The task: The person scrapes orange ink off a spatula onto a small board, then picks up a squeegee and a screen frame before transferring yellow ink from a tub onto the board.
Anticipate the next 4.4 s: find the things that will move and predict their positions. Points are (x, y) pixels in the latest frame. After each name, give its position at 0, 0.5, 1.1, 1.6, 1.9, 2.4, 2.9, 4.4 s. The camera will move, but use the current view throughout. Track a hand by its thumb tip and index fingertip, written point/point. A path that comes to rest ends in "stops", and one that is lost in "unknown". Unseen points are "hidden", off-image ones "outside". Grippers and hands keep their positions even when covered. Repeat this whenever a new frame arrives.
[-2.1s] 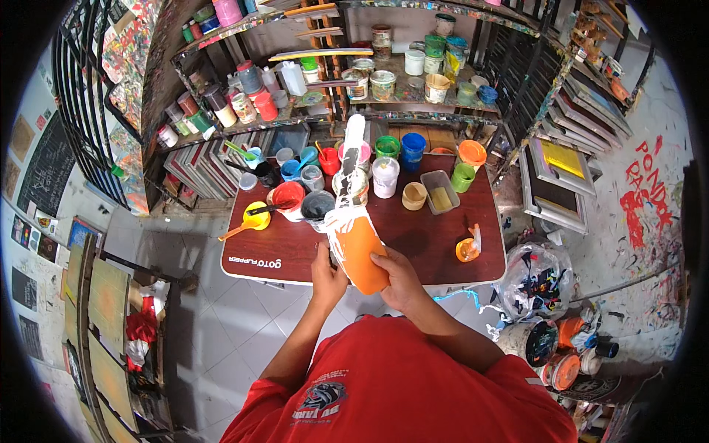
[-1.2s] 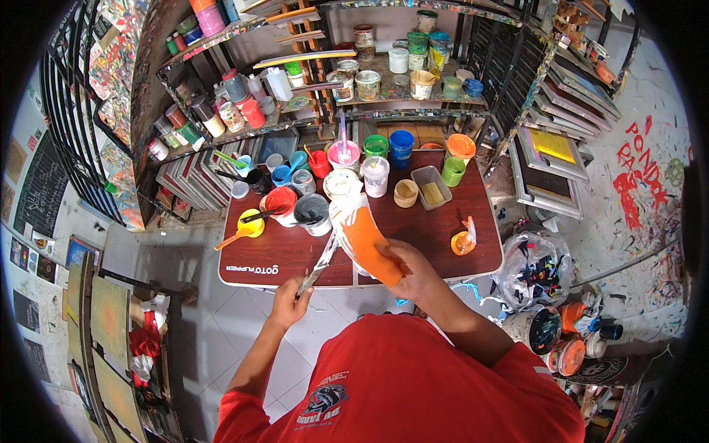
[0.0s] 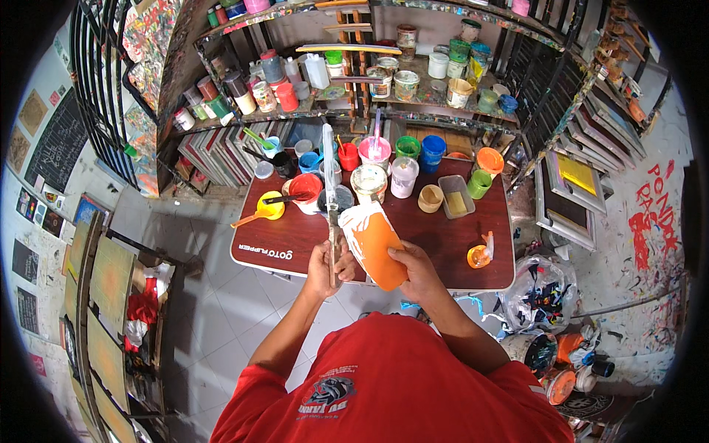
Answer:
long metal spatula with white ink: (331, 203) (345, 197) (352, 240) (318, 244) (317, 257) (307, 263) (307, 263) (296, 272)
orange plastic scraper board: (373, 246) (374, 246) (393, 226) (412, 214) (421, 239) (411, 252) (413, 252) (421, 251)
left hand: (325, 239)/(345, 247) (329, 242)/(348, 268) (329, 278)/(332, 302) (296, 281)/(300, 300) (301, 291)/(303, 309) (297, 296)/(300, 315) (298, 295)/(302, 314) (290, 303)/(296, 321)
right hand: (390, 250)/(381, 244) (391, 249)/(381, 244) (411, 235)/(399, 229) (425, 220)/(422, 212) (434, 247)/(434, 242) (424, 263)/(424, 259) stops

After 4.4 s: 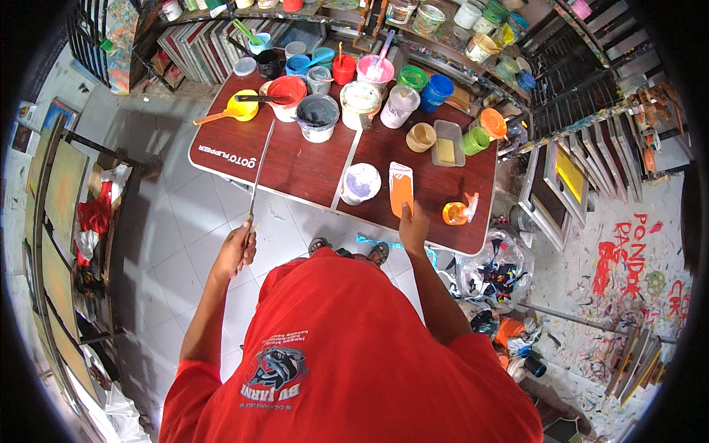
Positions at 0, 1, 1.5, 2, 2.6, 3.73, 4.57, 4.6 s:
long metal spatula with white ink: (257, 184) (257, 183) (264, 188) (262, 188) (260, 188) (353, 180) stops
orange plastic scraper board: (401, 189) (400, 187) (388, 185) (412, 187) (399, 185) (436, 243) (442, 251) (442, 250)
left hand: (244, 220)/(248, 242) (245, 218)/(248, 241) (251, 224)/(251, 246) (251, 227)/(253, 247) (249, 228)/(250, 249) (335, 215)/(325, 213) (328, 210)/(322, 210) (327, 210)/(321, 210)
right hand: (405, 204)/(407, 200) (408, 203)/(409, 199) (396, 201)/(397, 192) (414, 199)/(412, 198) (400, 200)/(401, 202) (432, 256)/(430, 253) (437, 265)/(434, 260) (438, 265)/(435, 260)

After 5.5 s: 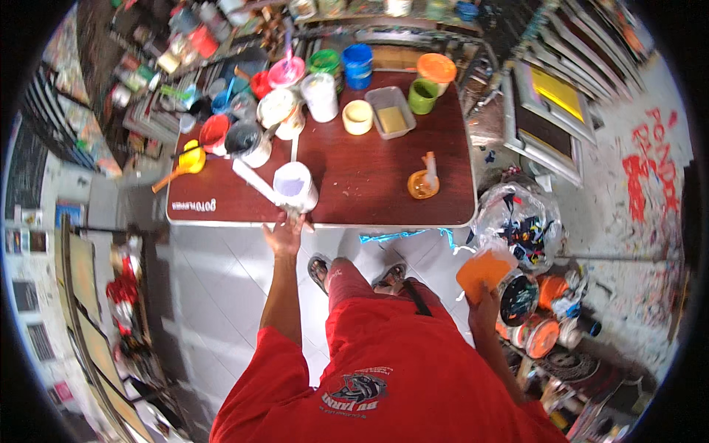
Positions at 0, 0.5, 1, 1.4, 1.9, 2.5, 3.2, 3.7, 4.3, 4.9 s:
long metal spatula with white ink: (266, 190) (320, 207) (355, 224) (382, 198) (396, 191) (361, 176) (248, 189) (257, 163) (307, 165) (314, 141)
orange plastic scraper board: (485, 272) (446, 276) (441, 292) (455, 254) (489, 242) (478, 227) (474, 245) (461, 257) (479, 295) (480, 319)
white tub of lavender ink: (295, 186) (305, 173) stops
left hand: (262, 222)/(281, 212) (300, 221)/(297, 216) (325, 232)/(320, 224) (366, 230)/(364, 221) (419, 229)/(418, 225) (365, 227)/(370, 222) (218, 230)/(210, 217) (225, 211)/(220, 201) (281, 205)/(277, 196) (292, 184)/(290, 175)
right hand: (485, 282)/(483, 274) (449, 289)/(446, 283) (442, 304)/(439, 298) (454, 268)/(445, 256) (490, 250)/(483, 241) (479, 244)/(474, 230) (470, 260)/(465, 249) (453, 274)/(453, 260) (470, 309)/(470, 295) (470, 332)/(472, 320)

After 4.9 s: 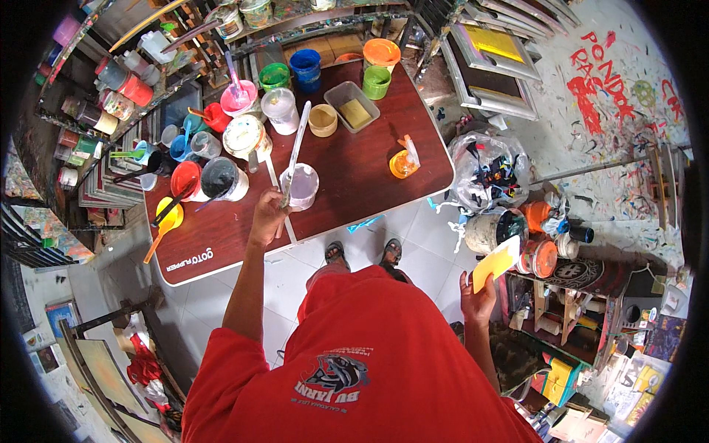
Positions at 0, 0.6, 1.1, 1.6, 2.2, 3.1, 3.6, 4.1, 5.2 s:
long metal spatula with white ink: (294, 158) (284, 172) (303, 192) (346, 180) (424, 202) (540, 262) (551, 257) stops
orange plastic scraper board: (495, 262) (488, 258) (482, 260) (476, 278) (490, 300) (529, 339) (531, 328) (528, 336) (560, 278)
left hand: (288, 207)/(283, 199) (279, 222)/(273, 215) (292, 243)/(283, 238) (336, 235)/(322, 224) (389, 246)/(385, 234) (519, 265)/(522, 256) (536, 256)/(539, 251) (533, 260)/(536, 254) (464, 264)/(457, 263)
right hand: (492, 276)/(489, 266) (487, 269)/(484, 262) (480, 273)/(475, 262) (473, 289)/(471, 279) (486, 310)/(485, 300) (526, 345)/(526, 339) (530, 334)/(528, 331) (528, 341)/(526, 337) (561, 287)/(557, 283)

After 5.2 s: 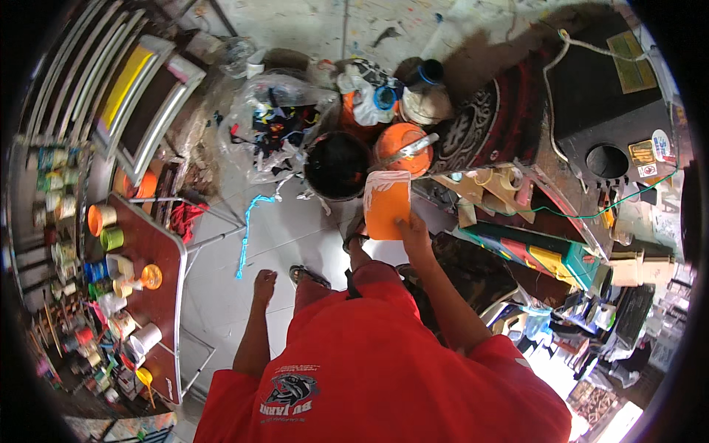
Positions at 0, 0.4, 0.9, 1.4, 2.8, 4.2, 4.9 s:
orange plastic scraper board: (388, 205) (319, 240) (243, 243) (230, 229) (286, 136) (180, 129) (110, 235)
aluminium squeegee with yellow ink: (137, 93) (137, 93) (137, 93) (137, 93) (141, 92) (37, 174) (41, 249)
left hand: (276, 274)/(273, 274) (257, 312)/(254, 307) (283, 369)/(291, 373) (243, 345)/(242, 344) (135, 101)/(135, 96) (33, 201)/(32, 191) (41, 279)/(39, 266)
right hand: (398, 218)/(392, 213) (326, 254)/(324, 247) (252, 256)/(253, 247) (238, 232)/(236, 229) (284, 151)/(288, 146) (190, 139)/(188, 130) (116, 236)/(117, 230)

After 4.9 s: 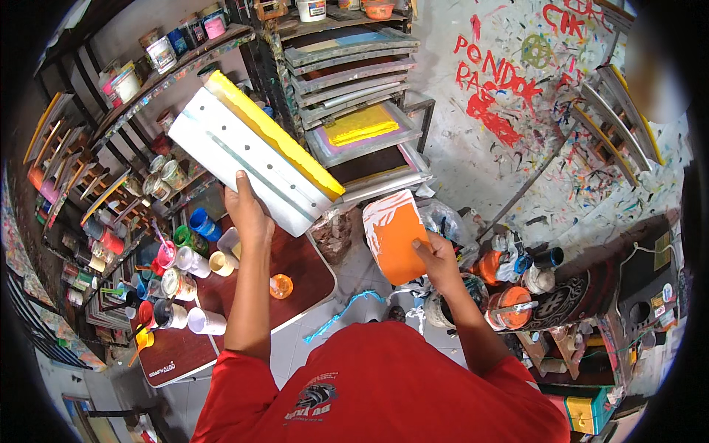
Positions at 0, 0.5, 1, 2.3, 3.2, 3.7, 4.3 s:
orange plastic scraper board: (397, 237) (407, 225) hidden (405, 228) (405, 186) (427, 185) (384, 254)
aluminium squeegee with yellow ink: (256, 154) (295, 134) (300, 138) (306, 155) (339, 189) (308, 176) (274, 146)
left hand: (241, 172)/(246, 161) (277, 151)/(284, 140) (285, 155)/(290, 143) (301, 180)/(301, 168) (332, 220)/(329, 202) (286, 188)/(298, 180) (240, 142)/(274, 146)
right hand: (414, 244)/(407, 239) (425, 229)/(416, 225) unknown

